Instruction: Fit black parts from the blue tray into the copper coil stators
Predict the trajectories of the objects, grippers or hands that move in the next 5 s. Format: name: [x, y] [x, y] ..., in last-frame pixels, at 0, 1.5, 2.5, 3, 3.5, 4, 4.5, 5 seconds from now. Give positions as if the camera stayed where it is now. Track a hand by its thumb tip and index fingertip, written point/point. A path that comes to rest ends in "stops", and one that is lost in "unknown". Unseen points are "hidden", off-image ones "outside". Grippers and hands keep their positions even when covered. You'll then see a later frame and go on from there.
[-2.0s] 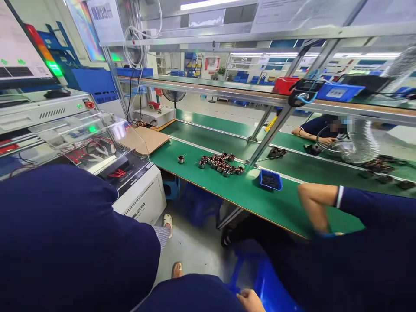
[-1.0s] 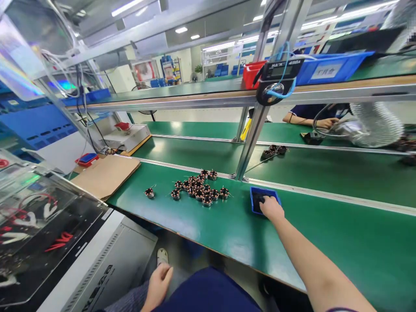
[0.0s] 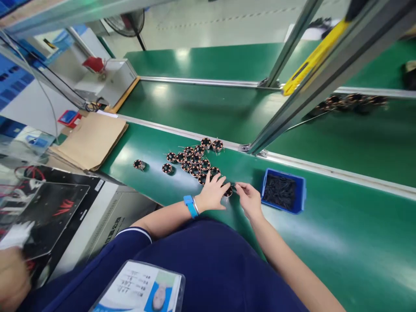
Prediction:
copper coil stator: [214, 172] [214, 172] [224, 174] [225, 176] stops
copper coil stator: [218, 145] [218, 145] [218, 145] [218, 145] [218, 145] [218, 145] [219, 145] [227, 163]
small black sleeve: [234, 185] [232, 194] hidden hidden hidden hidden hidden hidden
small black sleeve: hidden hidden hidden [245, 180] [232, 174] [232, 178] hidden hidden
left hand: [224, 206]/[230, 184] [221, 200]/[225, 190] [225, 178]/[221, 172] [227, 180]/[224, 172] [228, 181]/[224, 172] [227, 181]/[224, 173] [218, 153]/[221, 145] [228, 166]/[229, 159]
right hand: [234, 182]/[233, 181] [226, 192]/[226, 191] [268, 190]/[269, 190] [248, 174]/[249, 175] [232, 167]/[231, 168] [225, 176]/[226, 173] [274, 192]/[276, 192] [276, 186]/[277, 190]

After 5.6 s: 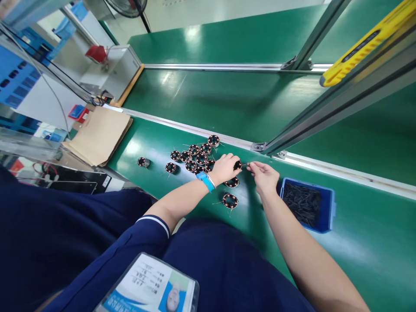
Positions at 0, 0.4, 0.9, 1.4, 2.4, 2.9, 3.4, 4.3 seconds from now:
copper coil stator: [237, 166] [237, 166] [238, 166] [237, 164] [238, 169] [238, 169] [238, 169] [246, 172]
copper coil stator: [213, 140] [213, 140] [213, 140] [213, 140] [233, 154] [233, 154] [231, 168] [230, 169]
left hand: [239, 169]/[238, 162] [240, 169]/[238, 162] [240, 169]/[238, 162] [239, 168]/[237, 162] [231, 157]/[236, 149] [230, 157]/[234, 148] [231, 174]/[238, 158] [223, 187]/[226, 168]
right hand: [251, 159]/[250, 160] [249, 157]/[248, 158] [246, 161]/[248, 162] [239, 170]/[241, 172] [241, 147]/[241, 148] [234, 153]/[236, 152] [238, 185]/[240, 173] [237, 184]/[229, 171]

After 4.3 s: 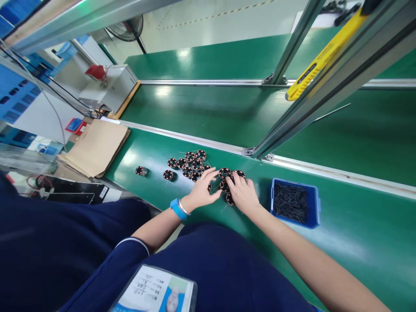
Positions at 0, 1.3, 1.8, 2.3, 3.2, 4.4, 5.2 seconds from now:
copper coil stator: [209, 186] [208, 188] [208, 188] [208, 188] [215, 196] [219, 195] [219, 194]
left hand: [219, 190]/[220, 172] [207, 210]/[212, 205] [215, 181]/[215, 170] [213, 200]/[213, 198] [213, 199]/[215, 196] [224, 198]/[218, 193] [223, 197]/[218, 193]
right hand: [232, 187]/[224, 175] [222, 130]/[223, 124] unknown

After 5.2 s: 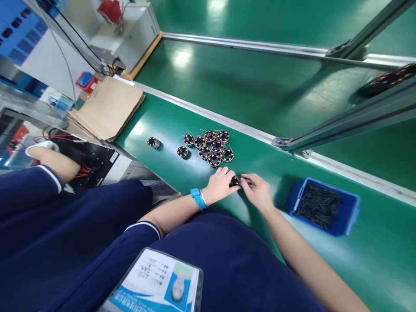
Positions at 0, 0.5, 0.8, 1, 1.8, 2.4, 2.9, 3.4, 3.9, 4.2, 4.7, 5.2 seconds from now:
copper coil stator: [227, 155] [227, 155] [227, 155] [227, 155] [235, 162] [242, 160] [243, 161] [243, 161] [242, 161] [240, 162] stops
copper coil stator: hidden hidden hidden hidden hidden hidden hidden hidden hidden [217, 148] [231, 150] [245, 149]
left hand: [238, 185]/[232, 179] [231, 183]/[233, 181] [229, 179]/[232, 180] [230, 180]/[233, 181] [233, 163]/[235, 161] [242, 163]/[243, 157] [244, 164]/[244, 157] [244, 165]/[244, 158] [243, 164]/[243, 157] [244, 166]/[238, 156] [227, 152]/[228, 154] [246, 152]/[246, 144]
right hand: [238, 176]/[238, 175] [227, 186]/[229, 181] unknown

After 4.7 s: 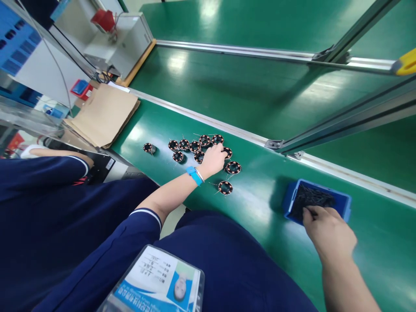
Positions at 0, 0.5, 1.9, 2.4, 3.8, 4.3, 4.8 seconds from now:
copper coil stator: [226, 153] [239, 152] [241, 153] [240, 154] [241, 154] [240, 156] [238, 156]
copper coil stator: [217, 140] [217, 140] [217, 140] [217, 140] [217, 140] [217, 140] [232, 140]
small black sleeve: hidden [264, 167] [247, 155] [246, 156] [246, 154] hidden hidden
left hand: [222, 156]/[223, 158] [240, 155]/[240, 147] [241, 157]/[240, 150] [242, 157]/[240, 150] [241, 157]/[239, 151] [241, 156]/[237, 149] [230, 144]/[230, 136]
right hand: [303, 205]/[304, 210] [269, 161]/[267, 163] [249, 145]/[247, 147] [250, 146]/[247, 148] [245, 148]/[245, 150] [255, 164]/[258, 153] [305, 205]/[302, 210]

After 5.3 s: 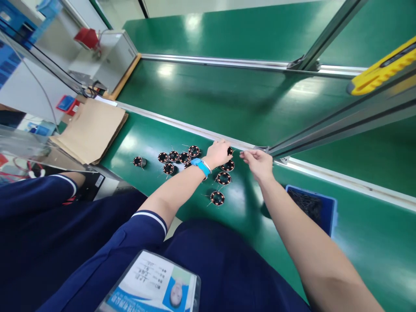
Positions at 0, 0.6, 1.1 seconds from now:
right hand: [243, 148]/[242, 151] [237, 145]/[236, 146] [232, 148]/[234, 149]

